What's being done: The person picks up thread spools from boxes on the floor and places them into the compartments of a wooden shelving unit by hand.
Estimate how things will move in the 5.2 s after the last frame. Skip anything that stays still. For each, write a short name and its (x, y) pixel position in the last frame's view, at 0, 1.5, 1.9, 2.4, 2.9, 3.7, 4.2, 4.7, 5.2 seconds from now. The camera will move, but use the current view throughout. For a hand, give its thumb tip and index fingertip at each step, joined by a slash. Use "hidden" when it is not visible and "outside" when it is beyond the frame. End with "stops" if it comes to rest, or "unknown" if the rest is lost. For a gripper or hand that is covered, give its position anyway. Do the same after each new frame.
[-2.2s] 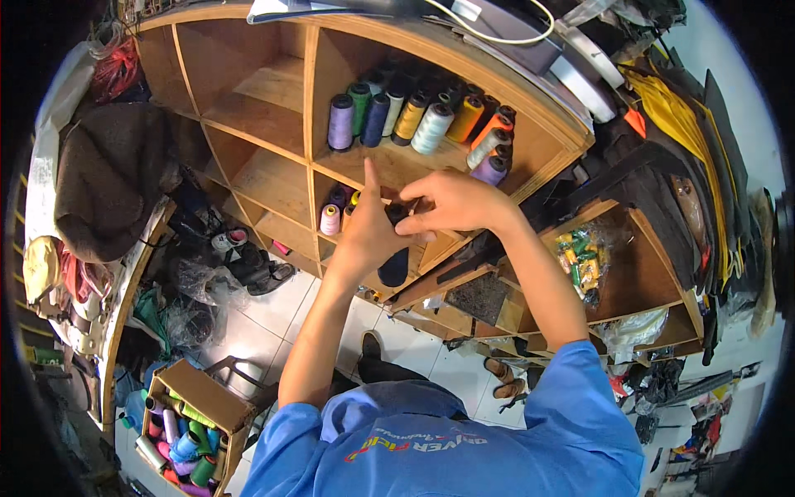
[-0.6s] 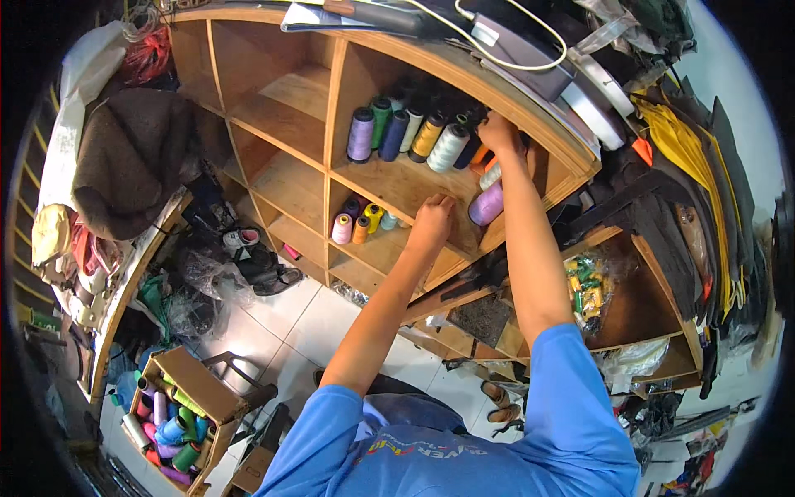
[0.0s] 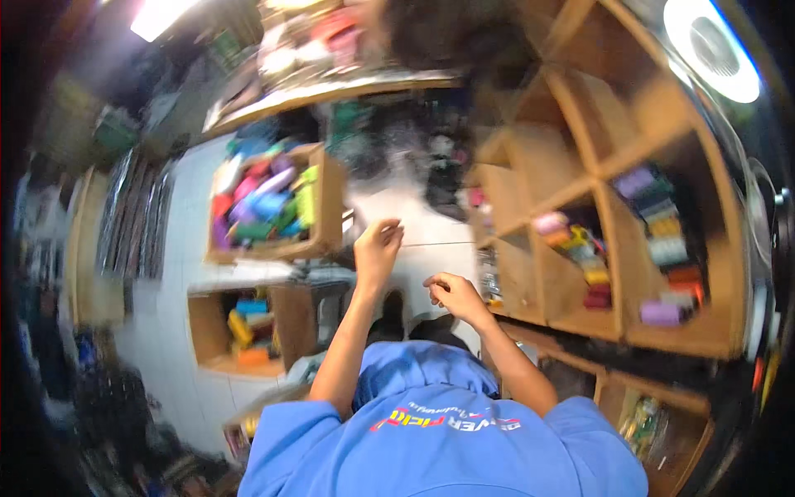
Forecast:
orange thread spool: (253, 355) (249, 326) (292, 276) (369, 254) (487, 256) (580, 233) (574, 197) (583, 208) (583, 187)
tangled yellow thread spool: hidden (266, 354) (291, 342) (251, 325) (398, 252) (513, 237) (507, 199) (515, 211) (515, 199)
left hand: (399, 228)/(396, 220) (263, 324)/(252, 317) (276, 318)/(272, 325) (244, 317)/(247, 322) (393, 237)/(404, 227) (540, 255)/(533, 237) (533, 214)/(524, 200) (540, 194)/(545, 217) (537, 213)/(538, 199)
right hand: (432, 285)/(426, 281) (277, 326)/(253, 306) (311, 293)/(306, 275) (373, 264)/(374, 252) (489, 263)/(479, 236) (567, 252)/(568, 235) (559, 224)/(554, 223) (572, 230)/(566, 209) (546, 229)/(565, 220)

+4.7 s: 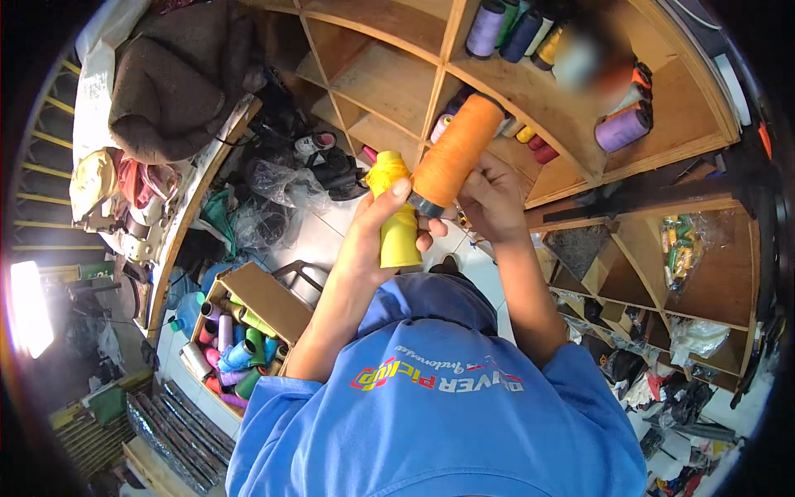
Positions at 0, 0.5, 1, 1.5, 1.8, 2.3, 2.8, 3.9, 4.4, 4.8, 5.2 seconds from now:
orange thread spool: (456, 152) (432, 141) (423, 148) (425, 158) (507, 176) (625, 86) (613, 82) (624, 74) hidden hidden hidden
tangled yellow thread spool: (394, 211) (381, 206) (379, 218) (373, 217) (426, 203) (496, 166) (486, 179) (576, 139) (593, 80) stops
left hand: (399, 176)/(430, 177) (414, 203)/(405, 172) (415, 207)/(399, 179) (412, 209)/(395, 184) (463, 215)/(451, 187) (524, 170)/(512, 147) (513, 181)/(502, 159) (569, 181)/(542, 105) (536, 190)/(509, 116) (498, 191)/(477, 139) (395, 230)/(386, 205)
right hand: (468, 168)/(443, 146) (438, 208)/(449, 183) (439, 199)/(446, 192) (468, 192)/(471, 194) (528, 179)/(528, 145) (625, 71)/(636, 74) (611, 58)/(620, 58) (593, 124)/(588, 109) (599, 69)/(600, 60) (613, 57)/(615, 52) (438, 180)/(423, 171)

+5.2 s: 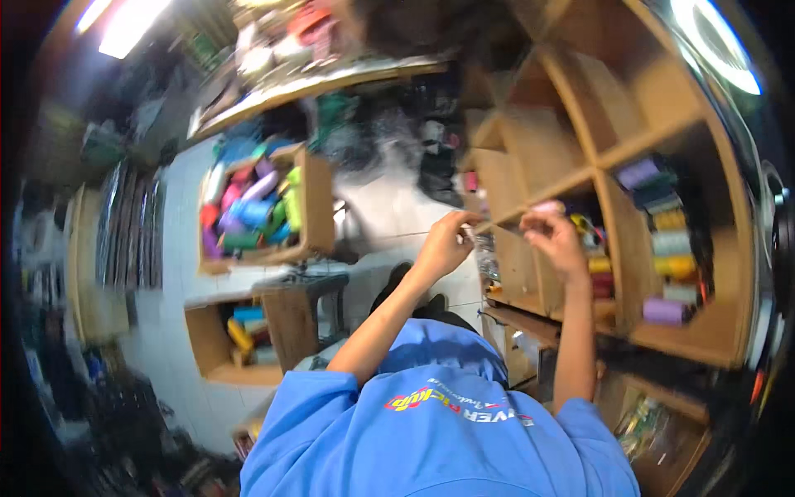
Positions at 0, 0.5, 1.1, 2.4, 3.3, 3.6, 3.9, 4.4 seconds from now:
golden yellow thread spool: (238, 335) (238, 335) (245, 324) (310, 324) (416, 289) (543, 272) (647, 272) (681, 286)
bright blue thread spool: (248, 313) (248, 313) (248, 313) (270, 312) (282, 266) (450, 252) (552, 243) (573, 234)
left hand: (466, 239)/(477, 217) (253, 329)/(251, 323) (246, 322)/(238, 324) (253, 303)/(248, 324) (249, 278)/(243, 244) (440, 244)/(426, 187) (568, 238)/(566, 187) (585, 224)/(601, 193)
right hand: (528, 232)/(523, 218) (365, 314)/(360, 308) (345, 317)/(343, 311) (306, 299)/(312, 289) (439, 264)/(434, 243) (557, 268)/(565, 248) (657, 277)/(670, 274) (696, 279)/(705, 284)

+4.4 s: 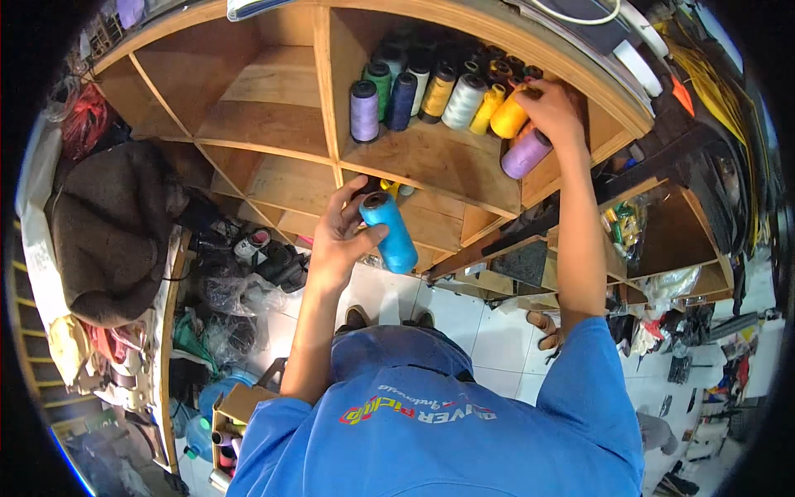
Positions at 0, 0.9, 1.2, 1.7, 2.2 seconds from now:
bright blue thread spool: (389, 232) (378, 230) (381, 209) (428, 122) (424, 110)
left hand: (382, 228)/(362, 179) (377, 225)/(354, 176) (388, 204)/(360, 155) (414, 176)/(386, 137) (388, 190)/(375, 163)
right hand: (516, 90)/(527, 78) (511, 99)/(518, 91) (442, 162)/(441, 137) (418, 142)/(434, 133) (412, 125)/(433, 118)

